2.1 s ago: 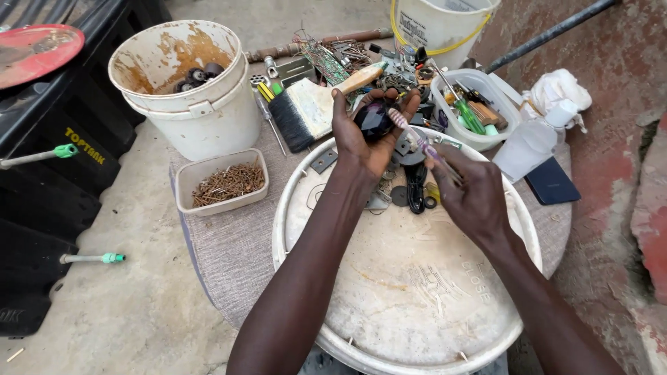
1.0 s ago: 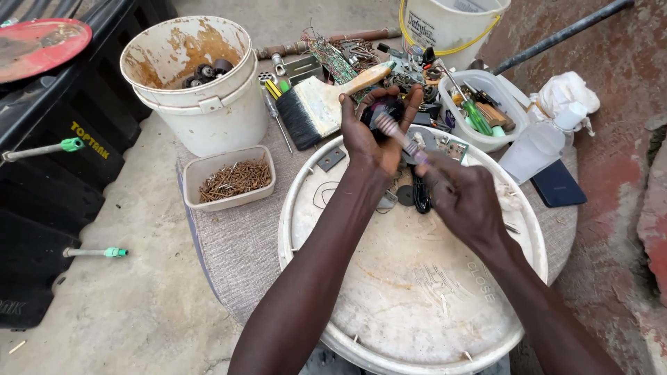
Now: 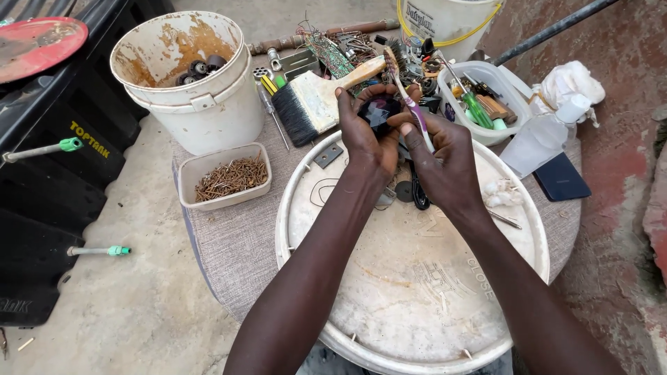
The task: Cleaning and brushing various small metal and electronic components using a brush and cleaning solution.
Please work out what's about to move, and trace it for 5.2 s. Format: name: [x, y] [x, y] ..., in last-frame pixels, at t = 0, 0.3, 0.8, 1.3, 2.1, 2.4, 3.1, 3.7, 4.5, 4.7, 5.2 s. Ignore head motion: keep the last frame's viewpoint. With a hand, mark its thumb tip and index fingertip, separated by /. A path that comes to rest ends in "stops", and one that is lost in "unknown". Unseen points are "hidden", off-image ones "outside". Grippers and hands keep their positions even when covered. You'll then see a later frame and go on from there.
glossy black faceted bottle with metal collar: [379, 112] [380, 113] [377, 111] [375, 110] [375, 110] [374, 99] [380, 107] [390, 103] [380, 106] [387, 106] [389, 112]
purple and white toothbrush: [413, 107] [413, 106] [424, 105] [405, 121] [432, 118] [417, 137] [437, 122] [453, 125] [434, 133] [429, 138] [427, 132]
left hand: [337, 91]/[381, 90] [336, 91]/[385, 88] [333, 89]/[382, 85] [332, 86]/[381, 83] [327, 86]/[379, 81] [328, 67]/[371, 73] [322, 75]/[384, 76] [349, 71]/[391, 73] [355, 80]/[393, 76] [379, 81]/[408, 69] [359, 82]/[408, 80]
right hand: [405, 124]/[394, 116] [405, 126]/[390, 121] [411, 130]/[390, 122] [398, 136]/[376, 133] [417, 132]/[396, 131] [428, 131]/[423, 151] [447, 129]/[430, 137] [460, 116]/[444, 131] [435, 142]/[424, 151] [427, 148]/[419, 157] [431, 144]/[425, 152]

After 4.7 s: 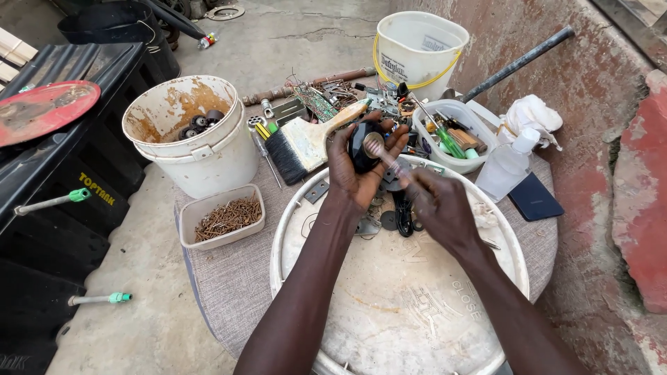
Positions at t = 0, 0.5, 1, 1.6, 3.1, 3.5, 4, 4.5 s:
glossy black faceted bottle with metal collar: [365, 147] [368, 152] [372, 156] [375, 155] [363, 149] [367, 151] [375, 152] [385, 156]
purple and white toothbrush: [402, 173] [400, 168] [406, 170] [407, 170] [400, 193] [416, 173] [416, 181] [402, 194]
left hand: [356, 127]/[380, 115] [339, 128]/[382, 124] [333, 125]/[390, 127] [340, 123]/[394, 125] [349, 131]/[373, 120] [357, 129]/[386, 119] [369, 126]/[394, 120] [389, 133]/[408, 137]
right hand: [401, 182]/[396, 191] [405, 178]/[401, 185] [408, 180]/[404, 192] [411, 181]/[401, 188] [402, 200]/[400, 208] [418, 188]/[415, 196] [424, 189]/[423, 198] [407, 199]/[392, 209]

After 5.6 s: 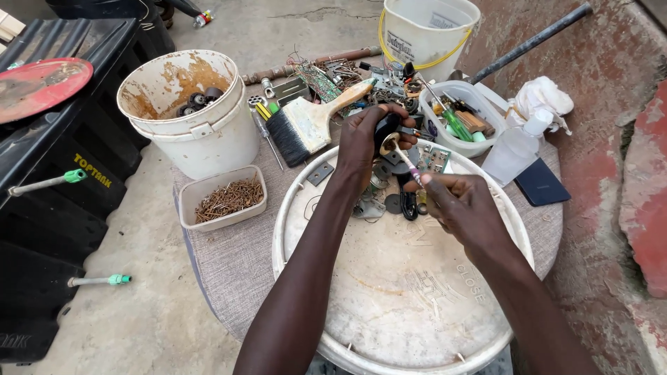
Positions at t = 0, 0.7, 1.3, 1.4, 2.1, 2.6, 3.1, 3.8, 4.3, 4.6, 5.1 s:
glossy black faceted bottle with metal collar: [387, 134] [385, 139] [368, 129] [370, 128] [386, 128] [369, 123] [371, 121] [369, 118] [371, 116] [357, 113] [378, 117]
purple and white toothbrush: [416, 174] [406, 180] [436, 182] [435, 184] [422, 168] [401, 175] [390, 175] [388, 170] [389, 154] [412, 181] [420, 109]
left hand: [386, 107]/[407, 112] [387, 109]/[405, 120] [350, 93]/[391, 101] [348, 92]/[394, 100] [378, 101]/[396, 104] [335, 97]/[382, 103] [345, 104]/[379, 101] [354, 100]/[371, 95] [353, 98]/[368, 95] [337, 97]/[358, 92] [362, 96]/[382, 93]
right hand: [424, 179]/[408, 187] [405, 189]/[415, 198] [445, 191]/[436, 212] [443, 195]/[429, 204] [429, 187]/[425, 172] [401, 186]/[389, 175] [395, 192]/[392, 173] [391, 184]/[385, 174] [392, 166]/[385, 154] [417, 196]/[404, 181] [387, 137]/[395, 104]

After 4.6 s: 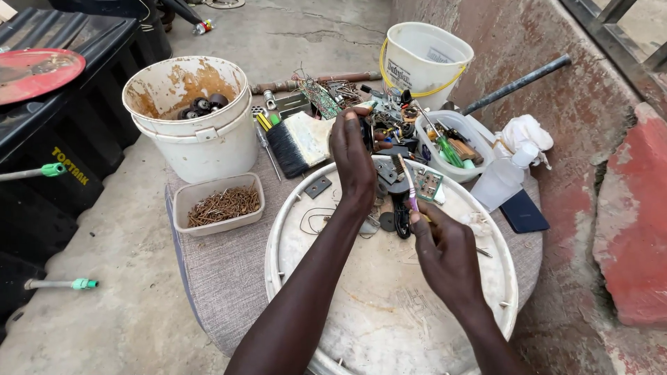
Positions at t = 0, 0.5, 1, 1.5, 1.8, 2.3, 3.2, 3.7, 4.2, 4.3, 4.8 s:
glossy black faceted bottle with metal collar: [366, 133] [385, 139] [396, 140] [364, 142] [365, 142] [379, 144] [381, 144] [373, 145] [382, 154] [377, 151] [365, 145]
purple and white toothbrush: [414, 202] [427, 135] [428, 135] [432, 142] [409, 166] [401, 171] [398, 188] [415, 173] [414, 168] [410, 172] [427, 192]
left hand: [349, 117]/[368, 114] [373, 118]/[390, 118] [380, 119]/[401, 120] [345, 122]/[369, 126] [350, 125]/[376, 121] [366, 128]/[378, 123] [367, 127]/[372, 120] [349, 125]/[373, 130] [369, 132]/[391, 128] [363, 131]/[388, 128] [345, 130]/[373, 125]
right hand: [419, 217]/[406, 202] [394, 159]/[403, 128] [397, 159]/[402, 137] [425, 155]/[418, 143] [412, 177]/[401, 162] [402, 183]/[396, 170] [404, 202]/[393, 183] [424, 187]/[407, 170] [420, 189]/[412, 156] [413, 203]/[407, 167] [432, 219]/[428, 184]

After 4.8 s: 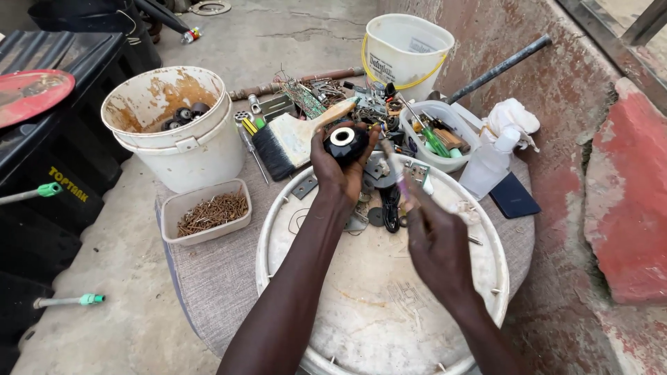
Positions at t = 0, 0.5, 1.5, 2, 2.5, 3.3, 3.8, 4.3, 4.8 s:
glossy black faceted bottle with metal collar: [346, 144] [353, 145] [386, 136] [376, 146] [374, 150] [370, 143] [382, 155] [379, 156] [377, 164]
purple and white toothbrush: [403, 187] [378, 182] [440, 174] [429, 163] [414, 180] [417, 235] stops
small stained white cotton wad: [467, 214] [467, 214] hidden hidden hidden [457, 211] [393, 151] [393, 148] hidden
left hand: [325, 130]/[352, 123] [334, 138]/[356, 123] [380, 123]/[389, 120] [353, 120]/[392, 122] [330, 116]/[391, 124] [347, 118]/[382, 117] [350, 125]/[402, 129] [347, 121]/[393, 125] [351, 127]/[387, 132]
right hand: [412, 214]/[405, 179] [404, 204]/[376, 180] [445, 190]/[434, 173] [436, 174]/[428, 157] [426, 197]/[414, 176] [456, 218]/[450, 209] [390, 148]/[388, 141] [389, 135]/[385, 139] [375, 143]/[375, 148]

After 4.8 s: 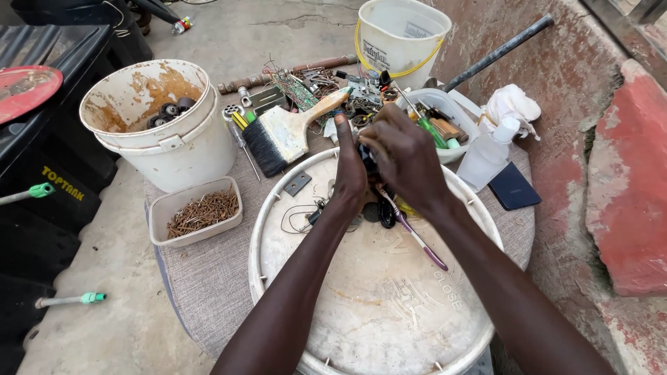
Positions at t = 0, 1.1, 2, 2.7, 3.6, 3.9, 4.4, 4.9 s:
glossy black faceted bottle with metal collar: [367, 156] [371, 145] [346, 130] [354, 126] [364, 134] [369, 121] [369, 123] [340, 125]
small stained white cotton wad: hidden [394, 130] [364, 115] [369, 106] [383, 106] [389, 105] [392, 113] [367, 117]
left hand: [338, 118]/[377, 123] [355, 113]/[377, 134] [319, 109]/[340, 106] [352, 84]/[360, 104] [350, 90]/[380, 102] [397, 129]/[374, 77] [377, 130]/[368, 69] [327, 107]/[356, 72]
right hand: [362, 135]/[361, 140] [399, 127]/[388, 116] [370, 110]/[361, 98] [368, 109]/[361, 95] [379, 104]/[373, 92] [386, 97]/[375, 93] [392, 102]/[378, 98] [372, 115]/[358, 95]

